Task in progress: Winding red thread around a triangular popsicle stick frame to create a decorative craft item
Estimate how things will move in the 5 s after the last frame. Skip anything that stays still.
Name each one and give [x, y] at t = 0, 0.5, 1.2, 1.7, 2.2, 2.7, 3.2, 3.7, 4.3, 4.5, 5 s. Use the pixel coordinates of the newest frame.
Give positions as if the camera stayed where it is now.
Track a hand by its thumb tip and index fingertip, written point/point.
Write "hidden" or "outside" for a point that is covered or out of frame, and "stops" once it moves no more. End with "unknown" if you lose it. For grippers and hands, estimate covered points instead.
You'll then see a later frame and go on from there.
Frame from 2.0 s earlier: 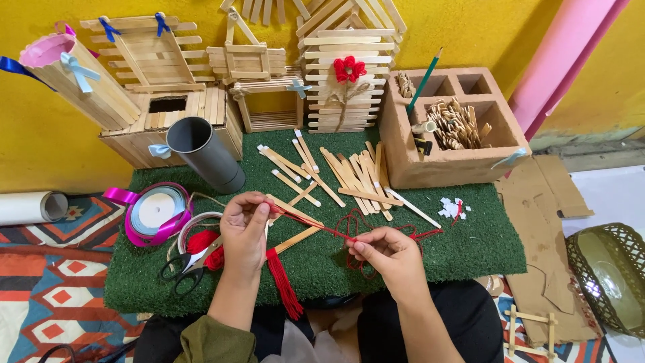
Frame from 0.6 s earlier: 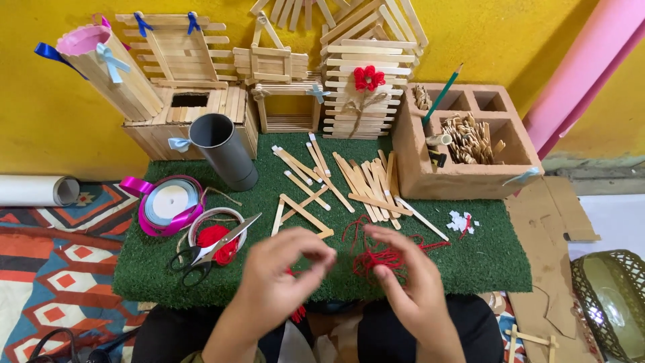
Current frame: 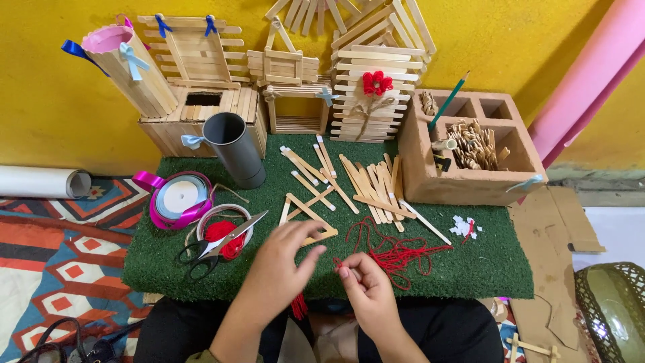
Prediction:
triangular popsicle stick frame with red tassel: [302, 220] [308, 219] [350, 265] [309, 230] [322, 245] [321, 248] [319, 249] [319, 250] [317, 250] [317, 250] [321, 258]
red yarn strand: [339, 264] [332, 261] [327, 273] [321, 268] [326, 272] [331, 270] [328, 273] [328, 271] [322, 273] [326, 270] [336, 271]
left hand: [320, 256]/[321, 231] [303, 255]/[305, 245] [326, 286]/[331, 272] [308, 259]/[309, 256] [321, 272]/[318, 273] [322, 277]/[332, 271] [326, 280]/[327, 275] [324, 277]/[326, 273] [315, 269]/[317, 266] [321, 274]/[322, 268] [309, 268]/[291, 255]
right hand: [343, 273]/[339, 273] [337, 270]/[333, 270] [335, 275]/[331, 272] [333, 284]/[333, 285] [332, 280]/[331, 278] [334, 278]/[332, 281] [337, 281]/[336, 280] [331, 279]/[330, 271] [336, 295]/[334, 289] [330, 284]/[333, 269] [345, 274]/[344, 270]

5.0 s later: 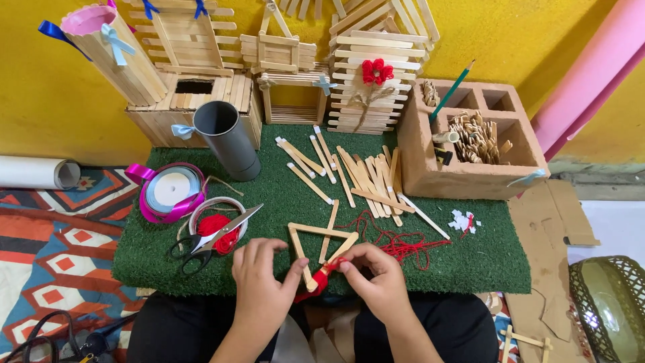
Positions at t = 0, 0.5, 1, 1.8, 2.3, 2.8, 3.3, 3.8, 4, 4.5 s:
triangular popsicle stick frame with red tassel: [319, 252] [298, 210] [320, 212] [362, 223] [374, 213] [376, 225] [370, 216] [377, 213] stops
red yarn strand: [334, 265] [327, 253] [317, 276] [349, 253] [357, 246] [351, 251] [354, 248] hidden hidden hidden
left hand: [306, 263]/[288, 250] [285, 238]/[274, 221] [290, 217]/[291, 201] [334, 236]/[334, 220] [344, 221]/[348, 203] [341, 219]/[347, 203] [343, 222]/[347, 205] [365, 239]/[350, 207] [358, 233]/[351, 207] [359, 241]/[348, 206]
right hand: [343, 268]/[342, 264] [349, 282]/[349, 276] [334, 319]/[333, 320] [355, 263]/[346, 259] [366, 243]/[355, 232] [351, 262]/[345, 255] [405, 236]/[396, 231] [406, 235]/[400, 229] [402, 236]/[396, 231] [407, 234]/[402, 227]

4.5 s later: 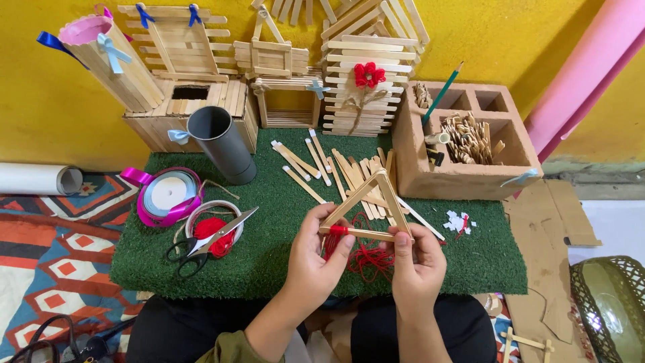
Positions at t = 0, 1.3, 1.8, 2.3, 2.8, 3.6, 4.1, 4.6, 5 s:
triangular popsicle stick frame with red tassel: [371, 215] [383, 212] [397, 202] [413, 196] [354, 213] [345, 220] [351, 220] [360, 222] [366, 238]
left hand: [351, 243]/[340, 208] [354, 247]/[355, 226] [343, 261]/[349, 261] [316, 255]/[329, 239] [336, 249]/[342, 242] [327, 245]/[334, 239] [326, 240]/[335, 239] [342, 254]/[323, 208] [341, 263]/[345, 257]
right hand: [400, 236]/[395, 229] [411, 234]/[406, 229] [424, 226]/[419, 220] [435, 222]/[429, 217] [425, 256]/[382, 208] [334, 266]/[333, 272] [355, 264]/[350, 238] [384, 239]/[378, 227] [386, 244]/[374, 248]

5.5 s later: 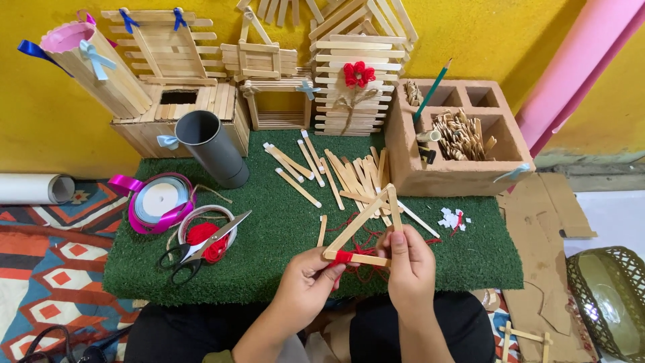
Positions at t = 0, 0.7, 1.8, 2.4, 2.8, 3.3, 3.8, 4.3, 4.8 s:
triangular popsicle stick frame with red tassel: [373, 236] [397, 220] [351, 244] [355, 224] [287, 140] [285, 150] [323, 180] [314, 169] [305, 167]
single popsicle stick with white tip: [321, 235] [321, 235] [321, 235] [321, 235] [321, 235] [315, 216] [322, 222] stops
left hand: [342, 267]/[354, 266] [317, 302]/[324, 302] [328, 268]/[321, 232] [313, 286]/[299, 222] [270, 177]/[279, 169] [266, 180]/[275, 168] [295, 200]/[301, 193] [284, 189]/[294, 187] [281, 188]/[290, 183]
right hand: [395, 235]/[383, 245] [416, 226]/[403, 236] [381, 247]/[364, 250] [390, 225]/[371, 222] [335, 251]/[329, 233] [312, 259]/[316, 249] [325, 230]/[328, 202] [296, 255]/[288, 268] [290, 270]/[283, 275]

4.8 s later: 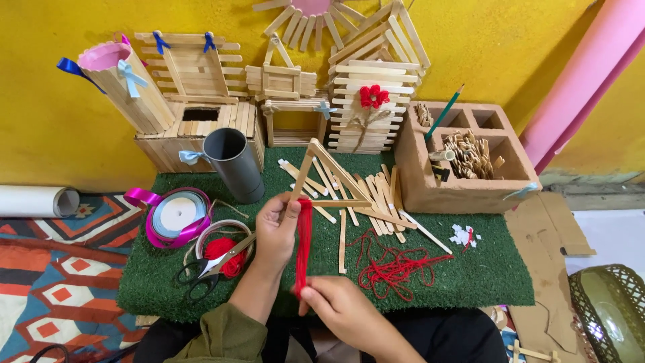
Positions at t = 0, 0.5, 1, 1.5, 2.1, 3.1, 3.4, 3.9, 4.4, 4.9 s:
triangular popsicle stick frame with red tassel: [326, 184] [360, 206] [360, 215] [320, 245] stops
red yarn strand: hidden hidden hidden hidden hidden [382, 242] [380, 249] [410, 257] [380, 249] [372, 251]
left hand: [300, 204]/[308, 199] [323, 224]/[332, 213] [319, 275]/[331, 266] [314, 350]/[321, 341] [316, 343]/[323, 344] [313, 340]/[321, 331] [364, 290]/[366, 244] [405, 268]/[405, 257] [357, 236]/[358, 236] [349, 246]/[350, 246]
right hand: [309, 285]/[302, 290] [393, 237]/[390, 225] [392, 243]/[388, 237] [355, 255]/[358, 249] [340, 275]/[337, 265] [402, 249]/[405, 248] [398, 259]/[396, 254] [418, 254]/[417, 251] [430, 248]/[430, 237] [392, 263]/[385, 260]

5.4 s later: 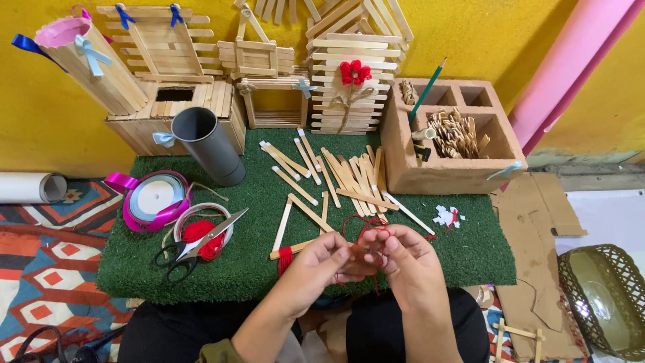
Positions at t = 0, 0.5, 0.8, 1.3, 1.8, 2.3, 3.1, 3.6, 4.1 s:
red yarn strand: [367, 234] [365, 246] [373, 255] [378, 255] [373, 259] [372, 261] [367, 258] [394, 266] [358, 279]
left hand: [347, 249]/[350, 256] [358, 264]/[360, 273] [361, 270]/[365, 275] [362, 276]/[376, 283] [357, 282]/[367, 294] [358, 290]/[367, 295] [342, 295]/[362, 294] [345, 294]/[360, 300] [289, 247]/[273, 227]
right hand: [391, 240]/[382, 235] [385, 239]/[380, 232] [392, 233]/[388, 231] [408, 221]/[399, 220] [406, 221]/[395, 220] [403, 221]/[392, 222] [398, 223]/[391, 216] [397, 223]/[392, 216] [341, 257]/[337, 250]

